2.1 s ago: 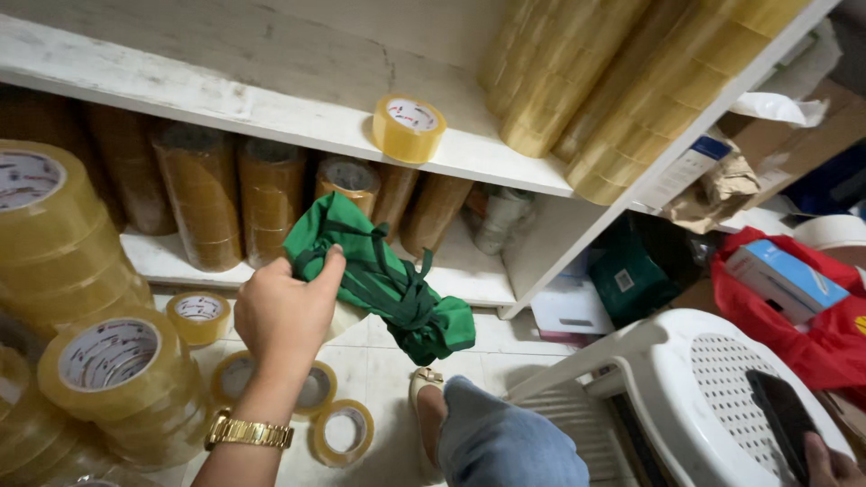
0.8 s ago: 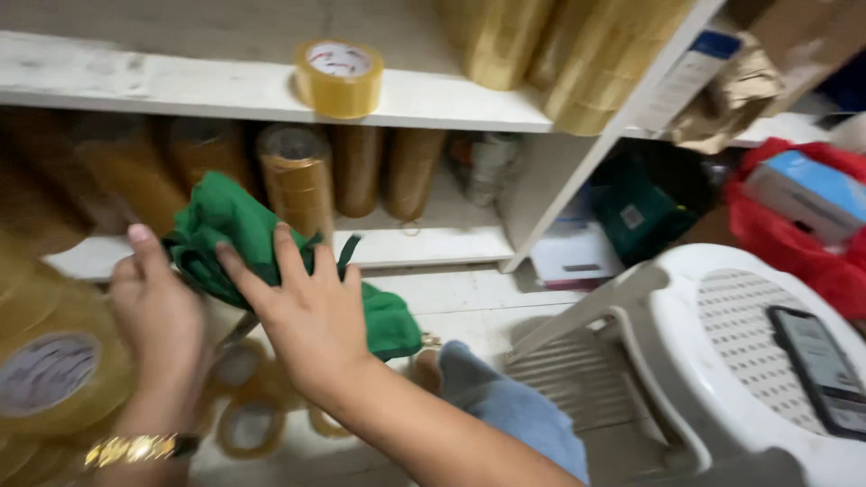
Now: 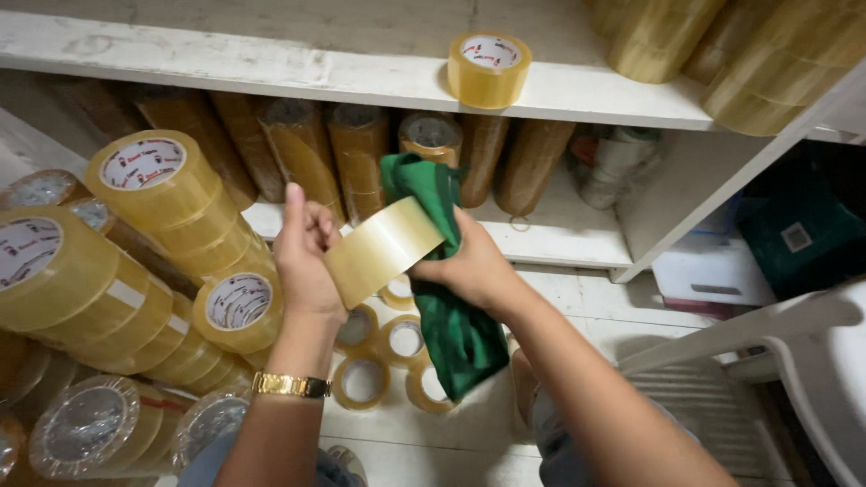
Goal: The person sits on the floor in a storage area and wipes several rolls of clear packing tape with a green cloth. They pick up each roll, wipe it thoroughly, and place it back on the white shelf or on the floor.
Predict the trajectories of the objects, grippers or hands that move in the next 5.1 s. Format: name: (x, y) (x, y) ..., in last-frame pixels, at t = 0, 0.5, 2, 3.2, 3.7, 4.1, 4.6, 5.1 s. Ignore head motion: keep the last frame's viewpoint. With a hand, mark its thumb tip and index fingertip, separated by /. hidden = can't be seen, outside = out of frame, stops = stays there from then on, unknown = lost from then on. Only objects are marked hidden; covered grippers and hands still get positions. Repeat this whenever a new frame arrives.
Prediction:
green cloth: (441, 277) (428, 200) (448, 228) (405, 207) (421, 221) (458, 205) (375, 220) (320, 232)
clear packing tape roll: (383, 252) (409, 258) (390, 237) (397, 261) (415, 257) (429, 254) hidden hidden
left hand: (286, 197)/(327, 236) (384, 245)/(385, 245) (346, 224)/(343, 244) (374, 231)/(375, 252) (409, 214)/(418, 236) (404, 220)/(411, 234) (358, 214)/(351, 264) (286, 243)/(296, 253)
right hand: (410, 279)/(413, 226) (450, 255)/(426, 210) (437, 267)/(454, 203) (452, 268)/(414, 221) (466, 285)/(423, 239) (487, 273)/(457, 218) (418, 266)/(374, 225) (380, 293)/(322, 241)

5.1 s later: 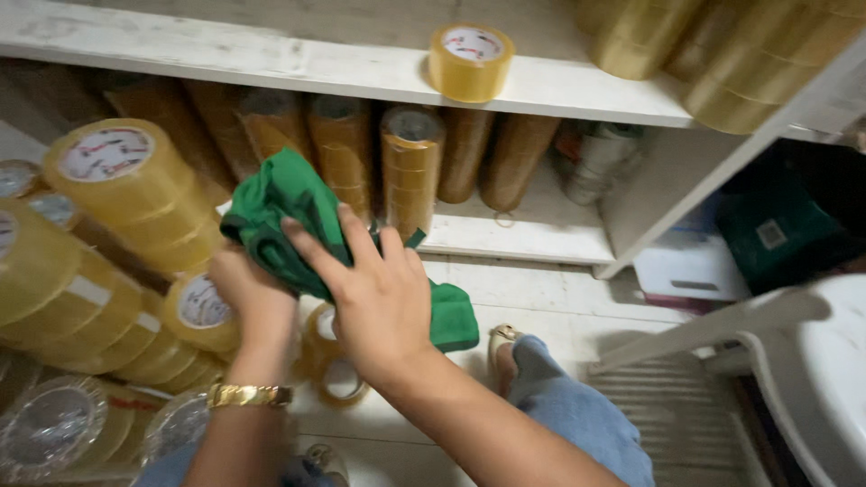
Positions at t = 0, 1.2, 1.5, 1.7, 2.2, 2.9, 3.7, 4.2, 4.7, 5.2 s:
green cloth: (291, 227) (390, 193) (398, 232) (356, 216) (338, 213) (453, 172) (443, 149) (436, 185) (442, 270) (392, 164)
clear packing tape roll: hidden (354, 243) (349, 245) (330, 256) (330, 273) (389, 220) (390, 218) (367, 205) (393, 199) (352, 225)
left hand: (261, 239)/(271, 249) (323, 212)/(328, 243) (302, 216)/(315, 249) (300, 233)/(311, 240) (294, 230)/(305, 251) (408, 209)/(333, 243) (380, 211)/(389, 208) (339, 179)/(352, 195) (333, 183)/(368, 201) (388, 200)/(387, 218)
right hand: (355, 290)/(292, 236) (404, 272)/(400, 209) (393, 277)/(401, 223) (387, 295)/(353, 223) (385, 288)/(339, 217) (446, 246)/(459, 188) (448, 237)/(448, 155) (424, 235)/(438, 182) (423, 224)/(439, 196) (426, 225)/(394, 182)

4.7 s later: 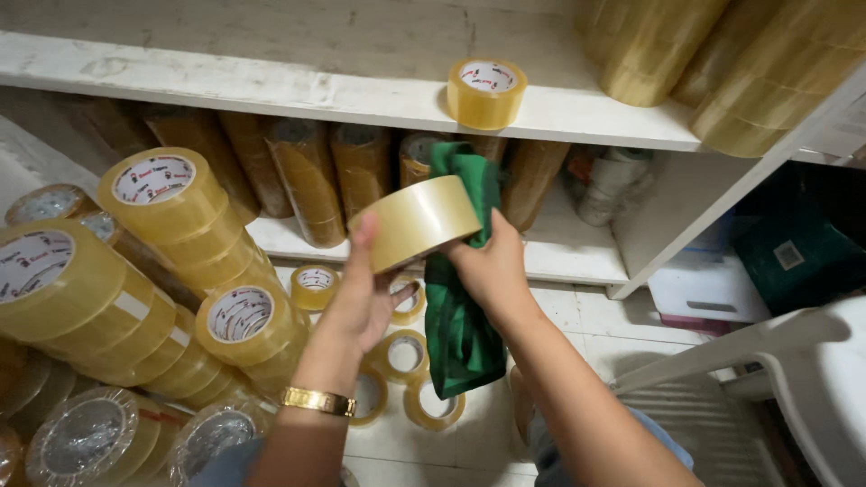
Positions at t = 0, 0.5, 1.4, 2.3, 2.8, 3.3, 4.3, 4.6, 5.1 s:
green cloth: (460, 291) (414, 191) (446, 339) (463, 242) (476, 267) (391, 260) (425, 219) (394, 245) (367, 264)
clear packing tape roll: (414, 223) (376, 248) (413, 221) (407, 233) (411, 233) (384, 222) (399, 269) (350, 232) (377, 231)
left hand: (362, 209)/(390, 225) (412, 225)/(408, 241) (394, 215)/(416, 217) (413, 208)/(407, 238) (434, 288)/(378, 199) (407, 300)/(363, 224) (414, 316)/(382, 220) (388, 291)/(327, 203) (371, 263)/(370, 222)
right hand: (442, 247)/(457, 219) (446, 248)/(417, 208) (427, 285)/(432, 254) (455, 263)/(462, 211) (480, 281)/(467, 244) (443, 318)/(405, 276) (446, 292)/(418, 214) (427, 308)/(389, 243) (432, 332)/(368, 269)

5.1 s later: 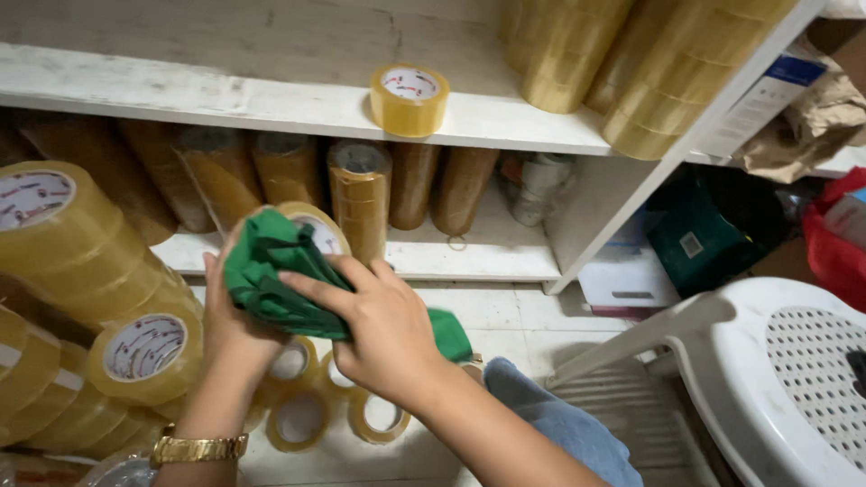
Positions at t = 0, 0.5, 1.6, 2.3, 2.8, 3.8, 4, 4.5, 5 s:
green cloth: (284, 277) (362, 237) (438, 242) (415, 291) (430, 276) (478, 252) (478, 280) (539, 327) hidden
clear packing tape roll: (300, 241) (325, 275) (374, 235) (383, 254) (400, 88) (417, 50) (410, 66) stops
left hand: (295, 275)/(293, 231) (348, 347)/(307, 227) (343, 270)/(297, 232) (349, 290)/(316, 247) (423, 142)/(298, 62) (439, 95)/(341, 20) (346, 199)/(313, 184) (363, 413)/(361, 416) (374, 387)/(359, 373)
right hand: (359, 343)/(286, 283) (397, 296)/(357, 233) (435, 266)/(434, 225) (399, 252)/(408, 224) (435, 268)/(451, 250) (466, 260)/(492, 249) (486, 257)/(495, 238) (583, 261)/(578, 260) unknown

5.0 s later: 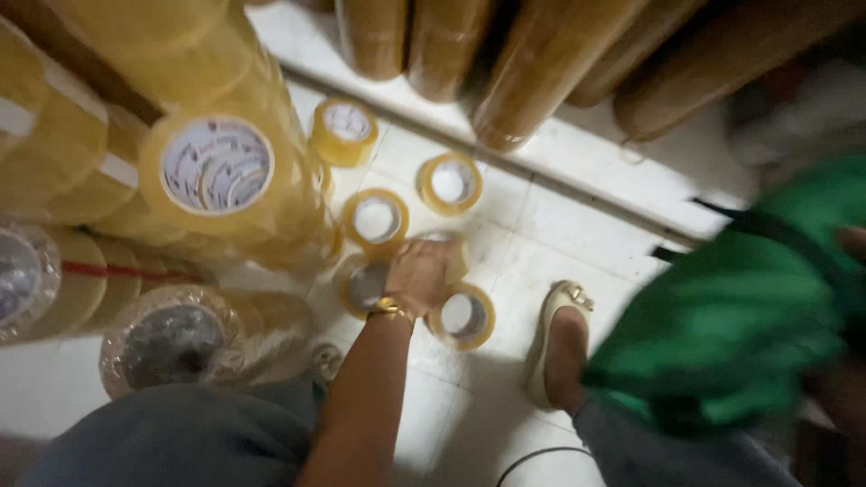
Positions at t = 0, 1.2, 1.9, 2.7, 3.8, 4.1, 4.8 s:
green cloth: hidden (591, 80) (618, 41) (565, 68) (548, 273) (675, 50) (537, 60)
clear packing tape roll: (441, 256) (591, 181) (589, 161) (496, 162) (725, 144) (729, 225) (699, 196)
left hand: (460, 281)/(448, 258) (453, 66)/(472, 138) (462, 20)/(475, 99) (436, 68)/(446, 92) outside/(491, 36) (522, 46)/(514, 110) (438, 67)/(446, 102)

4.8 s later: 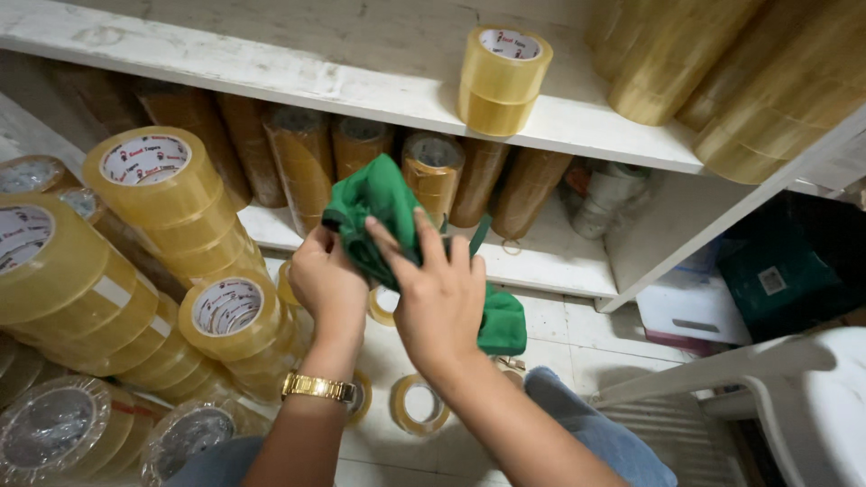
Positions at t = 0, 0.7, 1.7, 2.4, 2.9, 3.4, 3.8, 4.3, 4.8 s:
green cloth: (379, 219) (445, 293) (431, 299) (441, 284) (432, 184) (419, 192) (461, 270) (441, 180) (435, 195)
clear packing tape roll: (404, 251) (396, 245) (388, 230) (395, 236) (383, 235) (371, 236) (425, 220) (387, 230) (373, 228)
left hand: (344, 228)/(354, 244) (361, 221)/(366, 234) (331, 222)/(350, 227) (340, 217)/(348, 234) (428, 199)/(410, 228) (417, 222)/(391, 226) (396, 208)/(402, 212) (435, 209)/(411, 234) (423, 234)/(389, 229)
right hand: (423, 279)/(377, 229) (425, 273)/(434, 232) (421, 271)/(438, 218) (430, 251)/(449, 223) (456, 241)/(434, 199) (444, 267)/(422, 213) (454, 239)/(473, 210) (465, 245)/(449, 199) (453, 271)/(439, 213)

